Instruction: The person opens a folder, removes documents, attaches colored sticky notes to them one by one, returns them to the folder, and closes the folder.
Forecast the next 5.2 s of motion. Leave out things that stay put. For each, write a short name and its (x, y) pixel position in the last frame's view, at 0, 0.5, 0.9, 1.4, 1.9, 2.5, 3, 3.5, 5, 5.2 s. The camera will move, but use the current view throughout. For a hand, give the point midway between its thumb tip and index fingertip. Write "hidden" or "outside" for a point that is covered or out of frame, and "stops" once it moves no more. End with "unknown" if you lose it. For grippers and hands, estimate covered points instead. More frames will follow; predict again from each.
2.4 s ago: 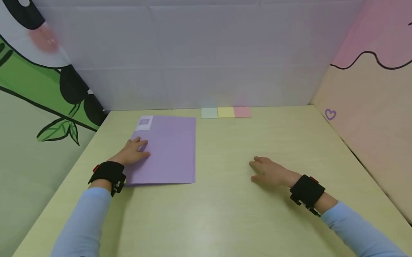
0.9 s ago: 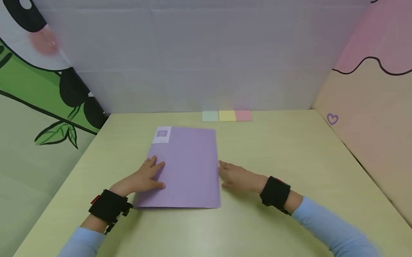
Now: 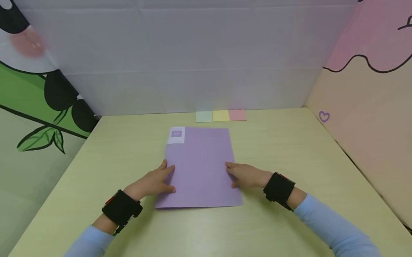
purple folder: (200, 166) (220, 165) (225, 164) (226, 163) (227, 163) (227, 160) (209, 158) (191, 161) (188, 167) (188, 166)
left hand: (170, 176) (191, 174) (197, 174) (211, 193) (212, 187) (211, 183) (187, 174) (159, 171) (110, 186) (128, 183)
right hand: (223, 177) (243, 175) (249, 176) (257, 169) (258, 169) (246, 176) stops

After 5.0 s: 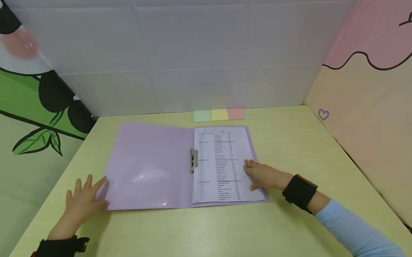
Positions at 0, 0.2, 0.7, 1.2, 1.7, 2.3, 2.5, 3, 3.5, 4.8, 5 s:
purple folder: (185, 167) (185, 167) (185, 167) (186, 167) (190, 174) stops
stack of printed documents: (225, 164) (225, 164) (225, 164) (225, 164) (231, 170) stops
left hand: (106, 188) (125, 184) (168, 157) (175, 153) (179, 158) (189, 166) (189, 166) unknown
right hand: (241, 177) (242, 177) (241, 178) (241, 178) (248, 185) (246, 175) (245, 161) (250, 151) (243, 158) (242, 162) (241, 162)

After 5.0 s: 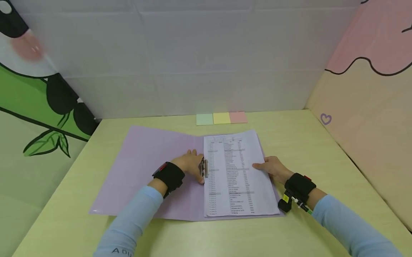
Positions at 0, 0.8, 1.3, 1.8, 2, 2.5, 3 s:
left hand: (198, 167) (197, 168) (195, 168) (195, 160) (195, 151) (197, 148) unknown

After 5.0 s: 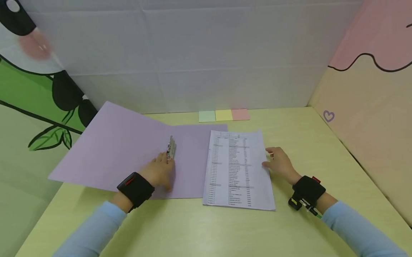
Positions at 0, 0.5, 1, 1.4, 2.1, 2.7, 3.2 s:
purple folder: (158, 153) (158, 157) (147, 155) (135, 153) (116, 147) (109, 142) hidden
left hand: (170, 174) (201, 181) (188, 183) (173, 181) (151, 173) (143, 166) unknown
right hand: (256, 157) (234, 178) stops

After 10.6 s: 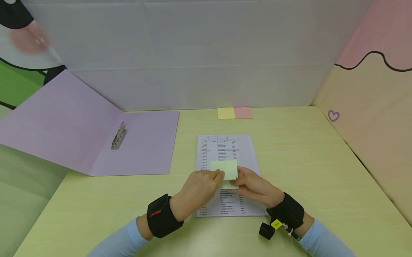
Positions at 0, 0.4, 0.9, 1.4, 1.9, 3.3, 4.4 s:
green sticky note pad: (227, 182) (228, 176) (231, 181) (229, 180) (227, 178) (223, 175) (282, 138)
single green sticky note: (225, 169) (224, 166) (225, 166) (224, 165) (225, 165) (215, 156) (217, 163)
left hand: (215, 177) (224, 176) (222, 174) (218, 171) (215, 167) (204, 159) (208, 167)
right hand: (220, 174) (220, 169) (220, 167) (219, 168) (219, 168) (220, 168) (281, 140)

